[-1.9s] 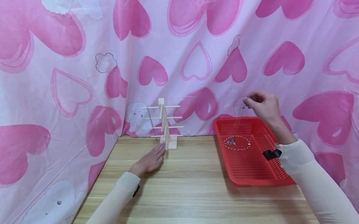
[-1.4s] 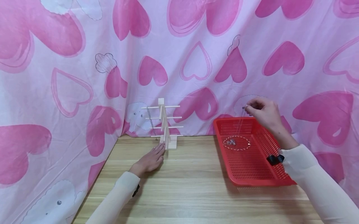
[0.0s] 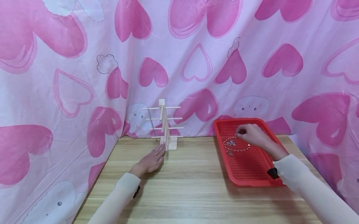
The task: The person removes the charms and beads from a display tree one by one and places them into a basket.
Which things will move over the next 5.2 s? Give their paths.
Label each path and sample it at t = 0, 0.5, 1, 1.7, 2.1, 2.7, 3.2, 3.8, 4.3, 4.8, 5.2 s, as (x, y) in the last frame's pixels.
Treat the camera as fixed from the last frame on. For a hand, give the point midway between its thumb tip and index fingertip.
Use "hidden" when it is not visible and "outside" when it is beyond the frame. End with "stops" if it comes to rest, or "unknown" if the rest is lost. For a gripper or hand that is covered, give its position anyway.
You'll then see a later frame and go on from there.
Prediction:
right hand: (237, 136) (234, 140) (230, 145) (229, 155) (229, 156) (229, 150) (220, 142) (197, 139) (181, 142) (172, 146) (172, 148)

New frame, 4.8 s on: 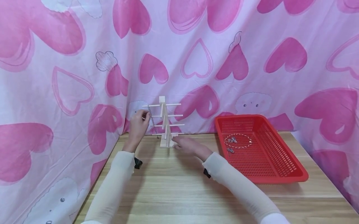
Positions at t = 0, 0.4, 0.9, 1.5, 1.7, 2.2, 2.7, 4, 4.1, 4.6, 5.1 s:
dark chain necklace with small pendant: (153, 121) (153, 121) (153, 121) (152, 122) (152, 122) (151, 122) (146, 123) (147, 126) (147, 126) (152, 128) (166, 128)
left hand: (149, 113) (147, 109) (150, 108) (147, 109) (148, 108) (145, 107) (139, 106) (139, 107) (139, 107) (147, 105) (163, 106)

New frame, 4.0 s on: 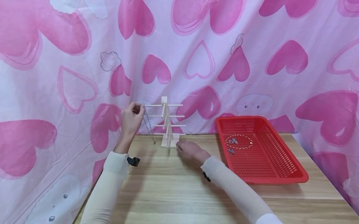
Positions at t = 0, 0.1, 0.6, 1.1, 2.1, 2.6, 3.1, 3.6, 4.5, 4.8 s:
dark chain necklace with small pendant: (149, 125) (149, 125) (155, 127) (169, 128) (196, 126) (209, 125) (220, 125) (231, 128) (247, 135) (251, 139)
left hand: (142, 106) (142, 106) (150, 105) (166, 106) (199, 101) (215, 96) (229, 97) (243, 101) (261, 114) (266, 118)
right hand: (178, 149) (179, 149) (187, 141) (202, 137) (245, 130) (266, 130) (276, 134) (277, 137) stops

